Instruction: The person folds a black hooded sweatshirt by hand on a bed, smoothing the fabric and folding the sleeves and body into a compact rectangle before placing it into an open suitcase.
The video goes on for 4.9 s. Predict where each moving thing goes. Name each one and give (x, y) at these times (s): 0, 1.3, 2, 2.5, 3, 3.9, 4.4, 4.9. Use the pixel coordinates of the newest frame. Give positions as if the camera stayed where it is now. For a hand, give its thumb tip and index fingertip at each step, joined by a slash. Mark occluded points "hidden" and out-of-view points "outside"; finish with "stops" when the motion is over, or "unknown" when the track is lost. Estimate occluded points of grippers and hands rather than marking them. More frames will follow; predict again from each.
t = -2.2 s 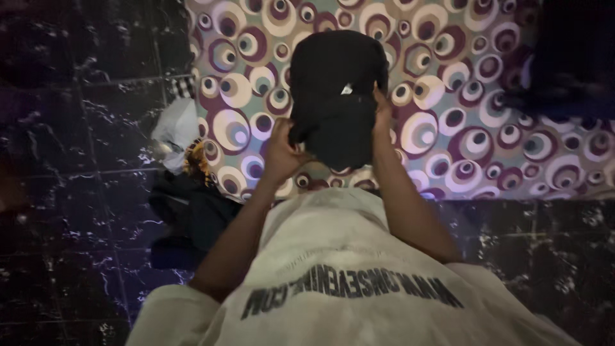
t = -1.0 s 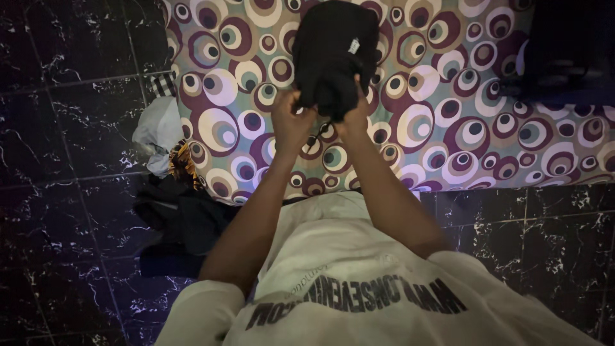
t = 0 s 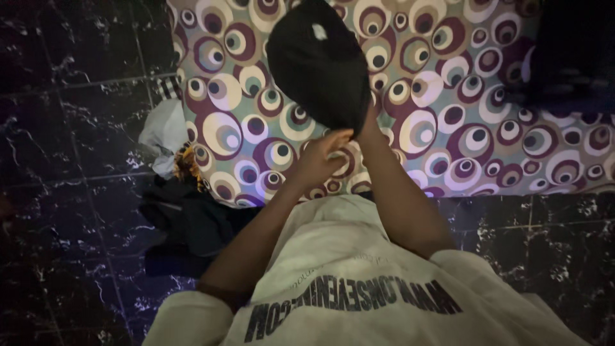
black hooded sweatshirt: (319, 65) (314, 80) (318, 92) (319, 93) (328, 104) (294, 112) (291, 119) (283, 121)
left hand: (344, 152)/(345, 131) (277, 69)/(284, 67) (321, 130)/(287, 115) (296, 138)/(295, 142) (311, 128)/(286, 110) (277, 142)/(256, 127) (277, 91)/(284, 77) (252, 82)/(255, 75)
right hand: (353, 87)/(346, 74) (345, 114)/(344, 99) (353, 122)/(341, 114) (333, 151)/(337, 126) (353, 125)/(345, 119) (324, 151)/(318, 123) (316, 151)/(304, 127) (310, 152)/(300, 130)

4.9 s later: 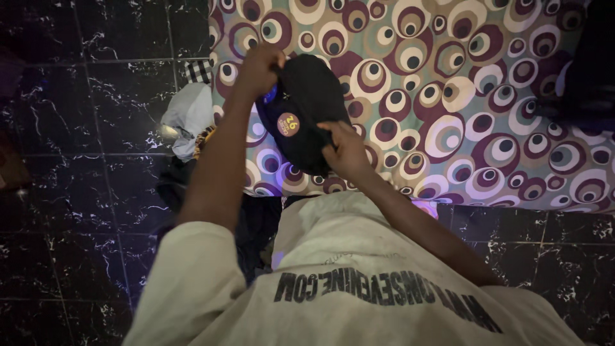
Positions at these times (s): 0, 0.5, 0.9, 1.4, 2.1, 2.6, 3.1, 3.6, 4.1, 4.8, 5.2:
black hooded sweatshirt: (304, 113) (300, 112) (291, 113) (296, 113) (306, 110) (294, 117) (371, 85) (372, 79) (381, 85) (383, 89) (375, 107)
left hand: (274, 71)/(278, 64) (293, 123)/(288, 104) (269, 109)/(274, 96) (268, 103)/(289, 96) (300, 98)/(317, 91) (285, 130)/(271, 132) (348, 114)/(340, 124) (330, 27)/(330, 37) (391, 93)/(376, 62) (374, 40)/(353, 34) (327, 83)/(316, 84)
right hand: (329, 147)/(321, 124) (309, 157)/(300, 136) (300, 185)/(288, 151) (333, 115)/(342, 100) (321, 152)/(333, 119) (328, 131)/(336, 115) (387, 109)/(387, 95) (395, 111)/(406, 93) (417, 62)/(419, 60) (390, 121)/(423, 102) (408, 109)/(421, 90)

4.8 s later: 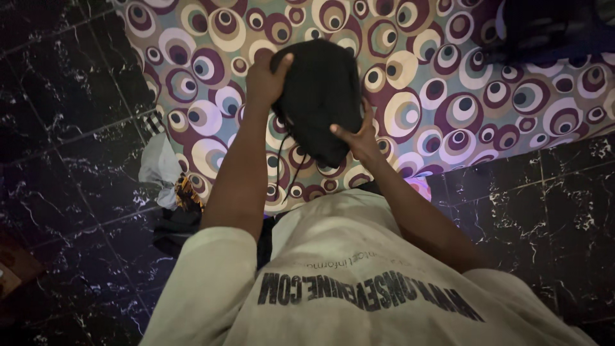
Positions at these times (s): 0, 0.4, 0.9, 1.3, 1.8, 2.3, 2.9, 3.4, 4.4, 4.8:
black hooded sweatshirt: (318, 98) (318, 115) (313, 108) (314, 108) (307, 116) (305, 114) (306, 119) (307, 118) (293, 102) (310, 105)
left hand: (292, 57)/(274, 56) (263, 110)/(257, 112) (269, 91)/(257, 86) (277, 96)/(252, 91) (264, 118)/(267, 111) (311, 125)/(270, 99) (308, 144)/(276, 118) (310, 146)/(258, 119) (294, 139)/(289, 119) (296, 143)/(284, 120)
right hand: (333, 127)/(362, 97) (349, 109)/(358, 86) (340, 125)/(357, 99) (342, 119)/(355, 98) (327, 181)/(323, 158) (323, 134)/(341, 102) (319, 149)/(326, 118) (324, 152)/(338, 110) (336, 118)/(330, 113) (336, 140)/(338, 118)

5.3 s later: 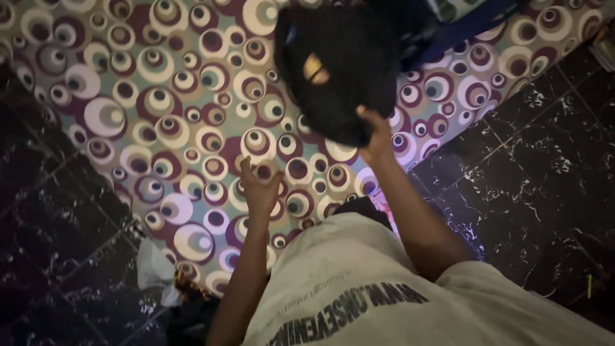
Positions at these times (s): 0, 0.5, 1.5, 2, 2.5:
black hooded sweatshirt: (336, 72) hidden hidden outside outside
left hand: (280, 170)/(245, 157) (298, 185)/(260, 164) (301, 191)/(260, 172) (299, 189)/(259, 170) (300, 187)/(259, 169)
right hand: (360, 111)/(356, 105) outside unknown

